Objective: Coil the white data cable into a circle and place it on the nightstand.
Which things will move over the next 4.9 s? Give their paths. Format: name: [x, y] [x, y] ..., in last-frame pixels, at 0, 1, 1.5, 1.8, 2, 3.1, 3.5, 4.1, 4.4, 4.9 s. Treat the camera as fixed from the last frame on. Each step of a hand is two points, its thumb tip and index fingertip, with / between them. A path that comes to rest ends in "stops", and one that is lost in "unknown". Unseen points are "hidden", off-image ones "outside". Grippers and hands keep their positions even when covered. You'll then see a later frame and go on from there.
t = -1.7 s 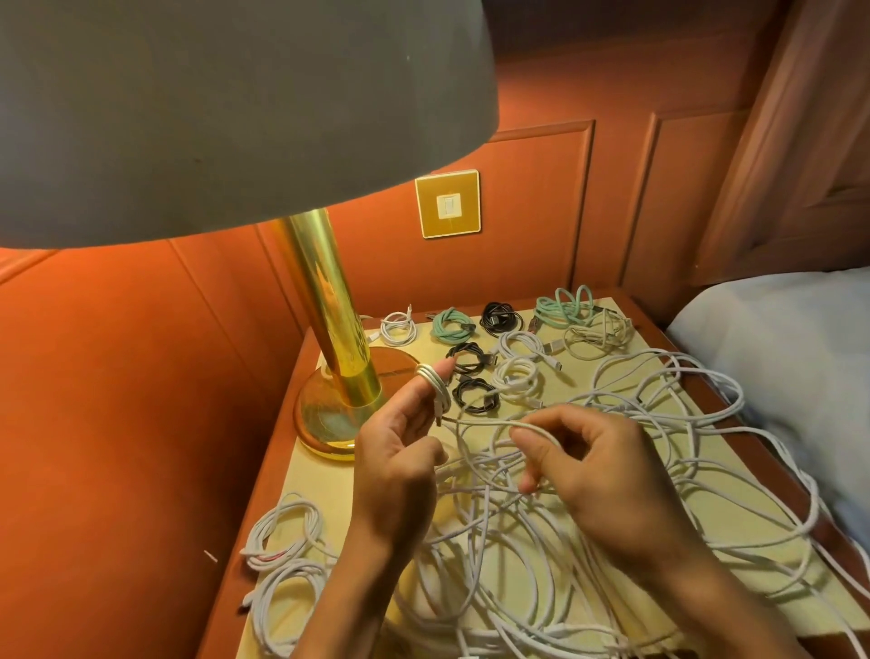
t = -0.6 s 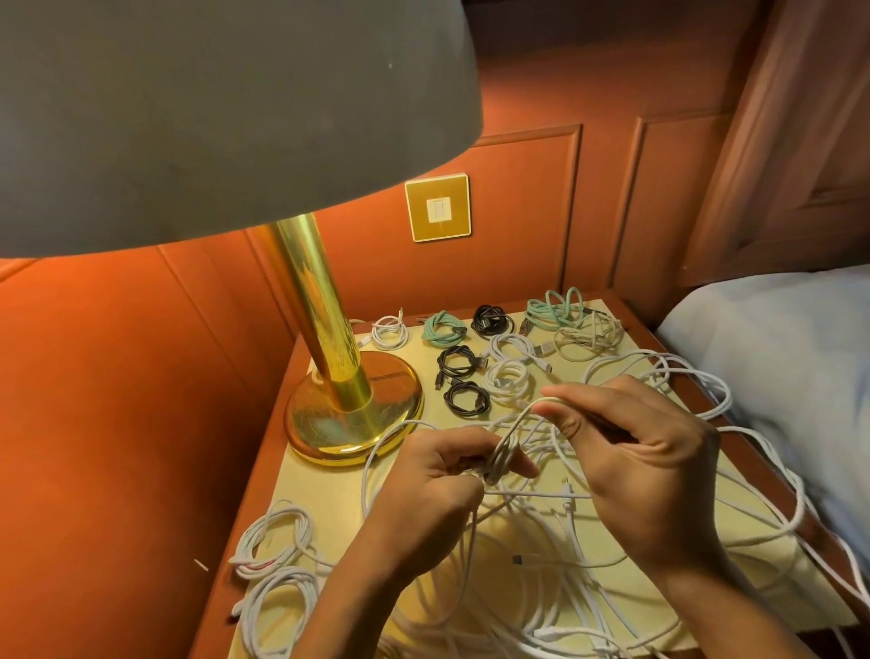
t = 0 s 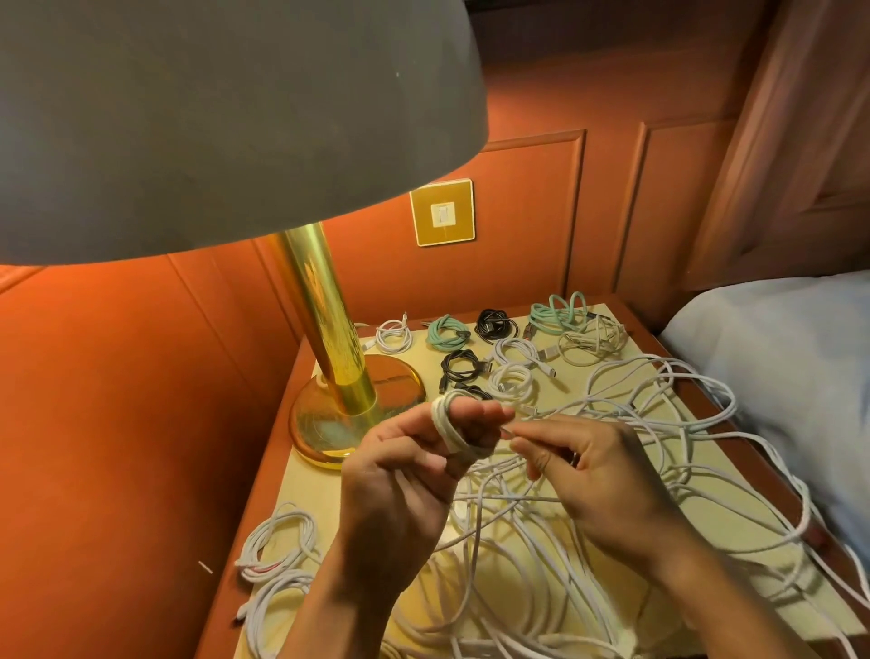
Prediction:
off-white data cable: [450, 423] [487, 440] [499, 459] [503, 432] [503, 430] [516, 427] [507, 422] [504, 419] [508, 411] [528, 421]
left hand: [443, 456]/[497, 410] [465, 484]/[511, 469] [496, 498]/[525, 486] [501, 445]/[530, 456] [495, 437]/[522, 450] [514, 431]/[535, 447] [504, 431]/[538, 439] [497, 424]/[518, 433] [503, 419]/[520, 430] [531, 427]/[544, 441]
right hand: [515, 445]/[500, 423] [519, 449]/[517, 448] [530, 441]/[508, 430] [533, 438]/[502, 415] [533, 434]/[501, 413] [545, 430]/[516, 428] [536, 422]/[508, 423] [534, 422]/[511, 410] [534, 416]/[519, 404] [548, 421]/[529, 412]

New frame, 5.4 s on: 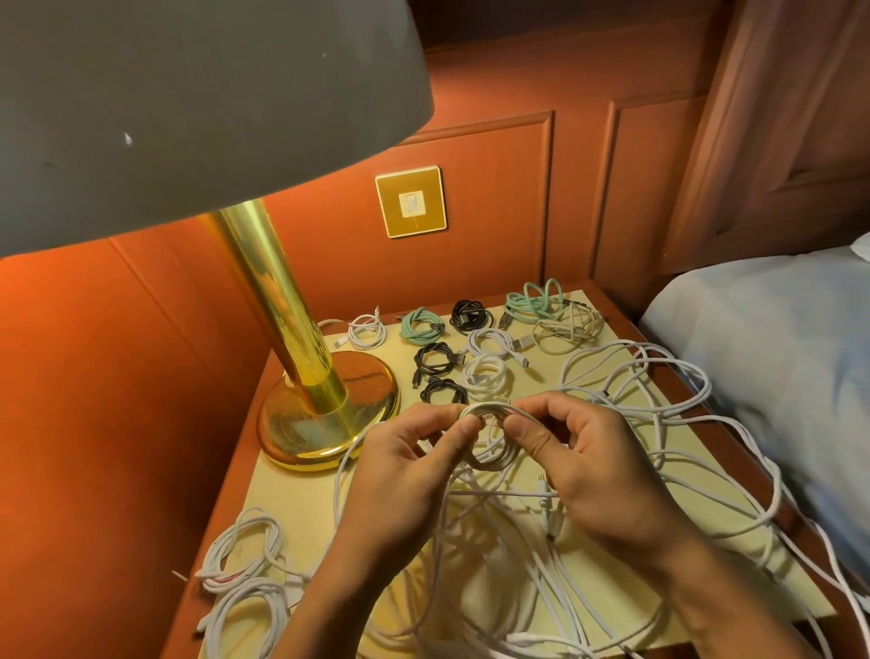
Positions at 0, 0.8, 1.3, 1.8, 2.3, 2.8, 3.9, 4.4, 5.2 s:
off-white data cable: [489, 424] [439, 416] [470, 434] [469, 427] [459, 421] [445, 417] [474, 433] [485, 437] [474, 419]
left hand: [476, 418]/[492, 426] [411, 405]/[434, 411] [444, 416]/[466, 416] [447, 409]/[472, 408] [440, 411]/[459, 417] [428, 402]/[441, 410] [454, 423]/[473, 428] [463, 427]/[479, 421] [457, 412]/[470, 415]
right hand: [511, 418]/[498, 420] [521, 417]/[495, 409] [530, 401]/[514, 399] [496, 419]/[473, 432] [461, 448]/[465, 461] [570, 379]/[557, 365] [515, 402]/[508, 405] [509, 417]/[490, 418] [452, 442]/[451, 450]

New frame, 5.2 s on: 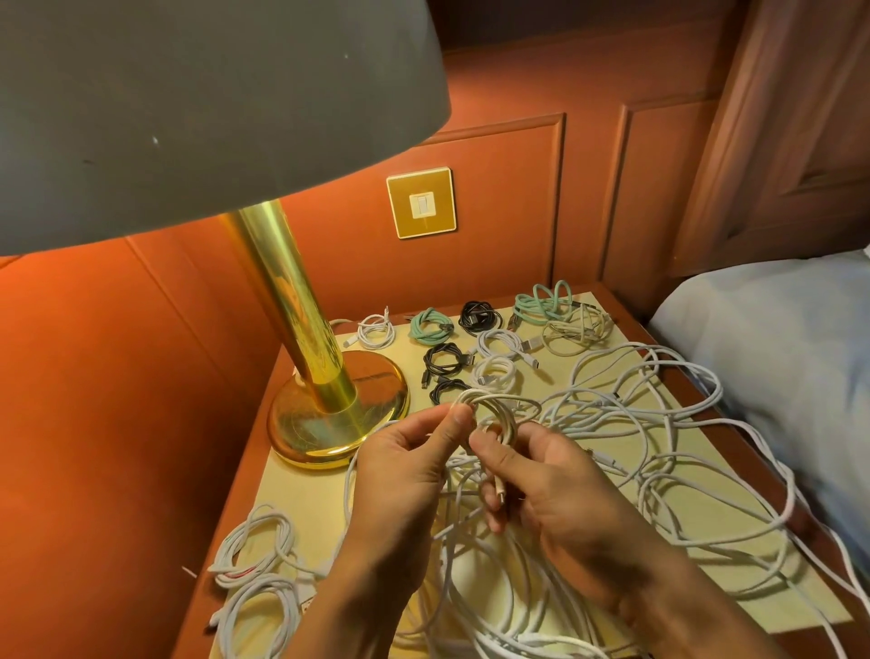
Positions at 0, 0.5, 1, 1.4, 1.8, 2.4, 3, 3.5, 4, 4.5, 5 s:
off-white data cable: [487, 419] [495, 437] [462, 412] [475, 420] [489, 429] [486, 441] [479, 422] [487, 431] [471, 423] [334, 474] [299, 512]
left hand: [469, 412]/[482, 415] [497, 445]/[489, 433] [441, 410]/[456, 422] [465, 440]/[474, 427] [477, 434]/[487, 423] [471, 437]/[482, 437] [467, 425]/[473, 431] [476, 437]/[480, 425] [461, 426]/[453, 402] [316, 456]/[314, 454] [285, 476]/[282, 494]
right hand: [465, 441]/[462, 450] [514, 424]/[504, 405] [544, 398]/[532, 389] [524, 425]/[517, 412] [517, 427]/[511, 410] [526, 423]/[506, 415] [481, 445]/[466, 425] [488, 449]/[488, 402] [503, 425]/[505, 415] [347, 493]/[351, 468] [324, 505]/[299, 481]

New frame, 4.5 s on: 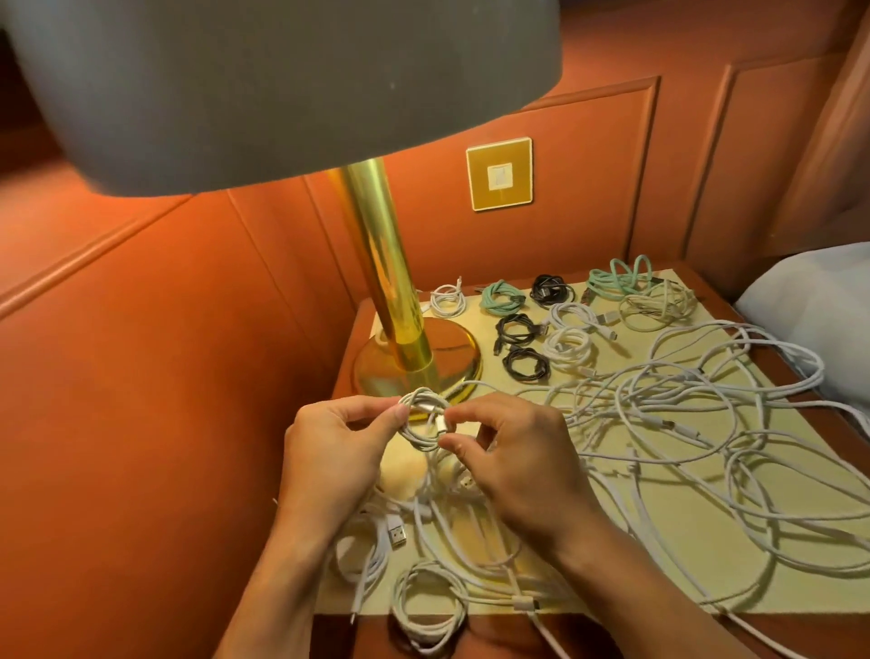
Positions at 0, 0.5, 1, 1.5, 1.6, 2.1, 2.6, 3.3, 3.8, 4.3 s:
off-white data cable: [424, 419] [388, 452] [392, 455] [416, 443] [392, 455] stops
white data cable: [500, 537] [500, 537] [500, 537] [500, 537] [500, 537] [500, 537] [500, 537] [522, 467] [572, 381] [561, 350]
left hand: [409, 401]/[407, 399] [375, 420]/[374, 434] [360, 426]/[368, 426] [336, 456]/[342, 432] [335, 452]/[334, 428] [336, 516]/[315, 534] [336, 484]/[308, 492] [511, 427]/[504, 428] [565, 361]/[566, 353] [527, 335]/[528, 316]
right hand: [438, 435]/[440, 413] [412, 447]/[390, 424] [421, 447]/[409, 421] [412, 459]/[395, 436] [406, 456]/[380, 440] [380, 515]/[378, 496] [405, 484]/[394, 466] [587, 450]/[592, 455] [616, 391]/[598, 370] [663, 418]/[643, 394]

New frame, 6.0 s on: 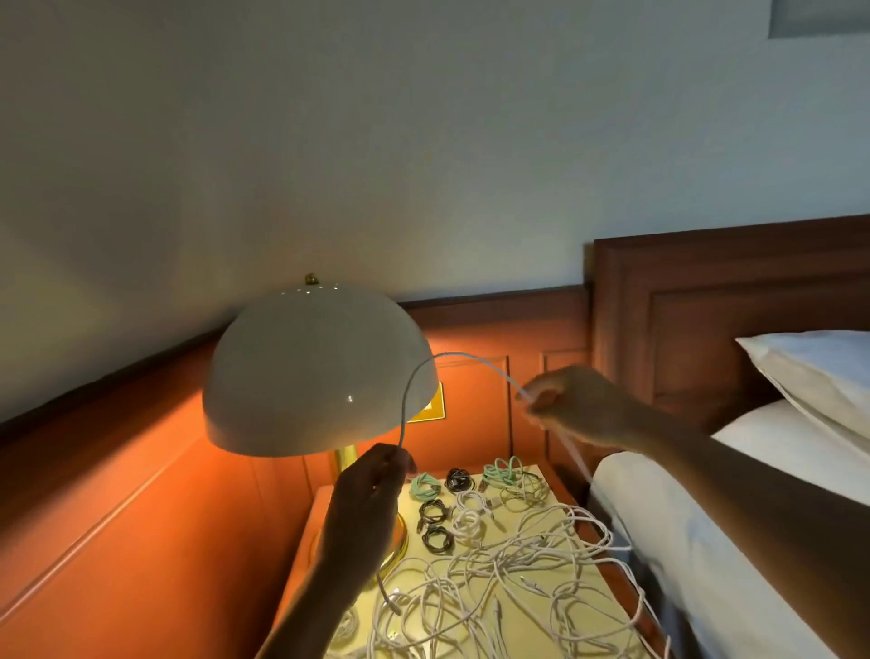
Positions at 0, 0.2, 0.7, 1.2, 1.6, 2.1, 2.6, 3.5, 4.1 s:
white data cable: [469, 357] [449, 458] [482, 448] [459, 520] [422, 563] [464, 565] [472, 572] [425, 559] [445, 563]
left hand: [411, 456]/[417, 467] [417, 459]/[427, 475] [435, 508]/[445, 528] [408, 518]/[431, 498] [381, 528]/[387, 501] [446, 571]/[467, 565] [459, 597]/[483, 600] [414, 558]/[419, 520] [430, 606]/[462, 551]
right hand: [526, 402]/[518, 394] [505, 446]/[505, 387] [509, 454]/[489, 455] [477, 530]/[476, 522] [452, 604]/[445, 586] [487, 563]/[487, 546] [493, 557]/[490, 545] [457, 601]/[460, 608] [465, 574]/[461, 566]

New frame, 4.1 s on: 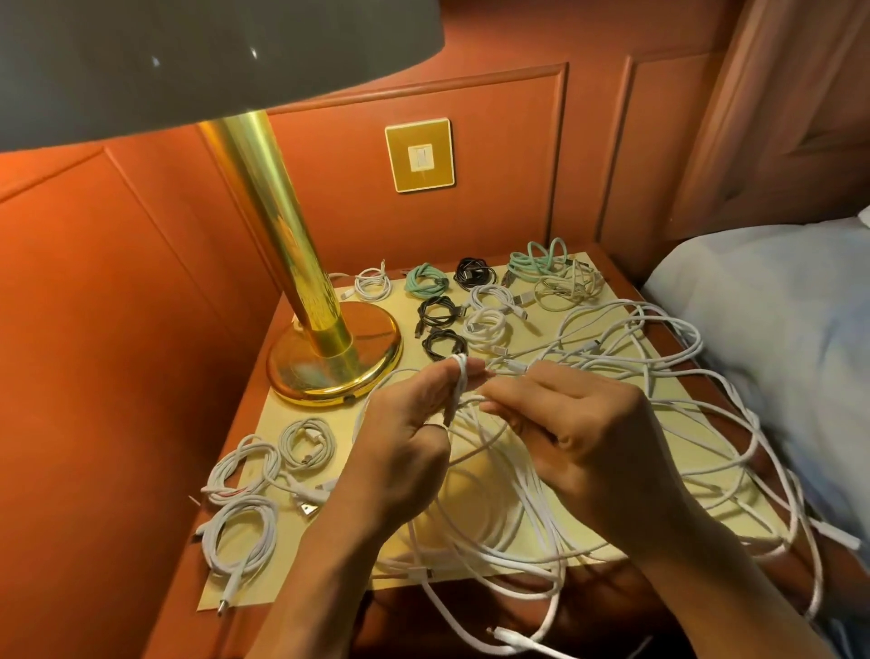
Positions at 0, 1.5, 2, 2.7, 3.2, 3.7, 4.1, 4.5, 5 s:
white data cable: [458, 382] [424, 354] [447, 367] [437, 396] [384, 366] [387, 364] [428, 392] [429, 392] [400, 350]
left hand: [433, 440]/[485, 363] [424, 415]/[434, 322] [420, 416]/[468, 363] [428, 448]/[447, 434] [369, 393]/[395, 324] [389, 415]/[413, 340] [419, 420]/[445, 416] [421, 441]/[438, 430] [383, 389]/[411, 316]
right hand: [495, 402]/[486, 387] [474, 422]/[487, 428] [508, 398]/[505, 393] [474, 362]/[472, 363] [456, 400]/[452, 402] [458, 417]/[457, 413] [491, 374]/[494, 352] [513, 353]/[507, 333] [455, 405]/[456, 409]

